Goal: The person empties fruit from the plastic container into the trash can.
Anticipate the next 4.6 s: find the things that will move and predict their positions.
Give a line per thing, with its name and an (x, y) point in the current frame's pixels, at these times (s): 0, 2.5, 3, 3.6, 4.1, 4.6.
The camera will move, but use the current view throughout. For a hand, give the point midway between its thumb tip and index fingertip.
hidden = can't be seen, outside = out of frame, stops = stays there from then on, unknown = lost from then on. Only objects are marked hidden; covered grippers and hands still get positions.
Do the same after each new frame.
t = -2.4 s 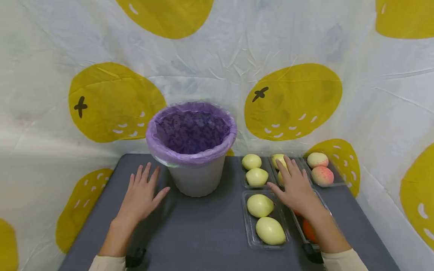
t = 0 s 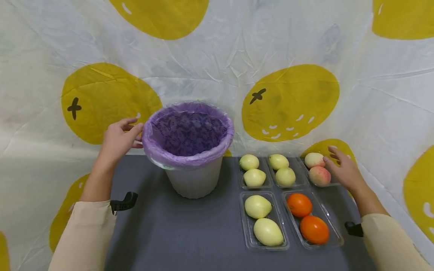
clear plastic container: (321, 172) hidden hidden (322, 170) (321, 169) (312, 162)
pale yellow-pink peach: (315, 160) hidden hidden (321, 157) (316, 155) (309, 148)
red-pink peach: (319, 176) hidden hidden (320, 173) (315, 172) (308, 165)
left hand: (144, 120) (152, 125) stops

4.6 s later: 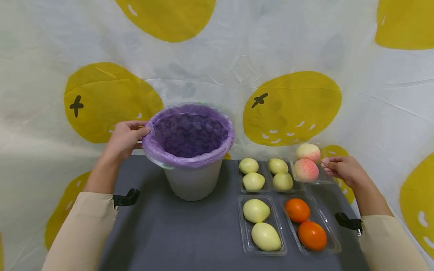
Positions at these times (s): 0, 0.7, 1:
clear plastic container: (311, 166) (295, 150) (288, 142)
pale yellow-pink peach: (308, 153) (291, 137) (285, 129)
red-pink peach: (307, 169) (290, 155) (283, 147)
right hand: (327, 163) (312, 145) (305, 138)

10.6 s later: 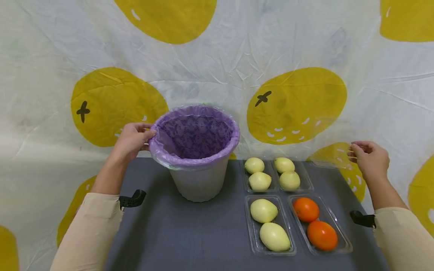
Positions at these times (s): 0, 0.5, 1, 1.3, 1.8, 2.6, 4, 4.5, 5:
clear plastic container: (328, 142) (333, 160) (330, 172) (328, 178) stops
right hand: (356, 144) (357, 160) (354, 169) (352, 173) (353, 173) (329, 166) (309, 172) stops

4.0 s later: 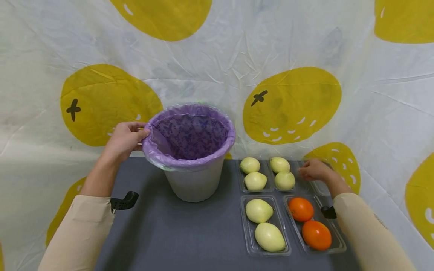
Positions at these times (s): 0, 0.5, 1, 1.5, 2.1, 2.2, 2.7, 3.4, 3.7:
clear plastic container: (286, 176) (286, 176) (287, 177) (292, 177) (294, 174) (294, 173) (290, 168) (281, 158) hidden
pale yellow lemon: (279, 165) (280, 165) (280, 166) (285, 166) (287, 163) (288, 162) (282, 156) (274, 146) hidden
round pale yellow lemon: (285, 181) (285, 181) (287, 182) (292, 181) (294, 178) (294, 177) (288, 174) (278, 164) hidden
right hand: (304, 172) (303, 176) (305, 174) (310, 173) (313, 169) (313, 168) (307, 163) (299, 153) unknown

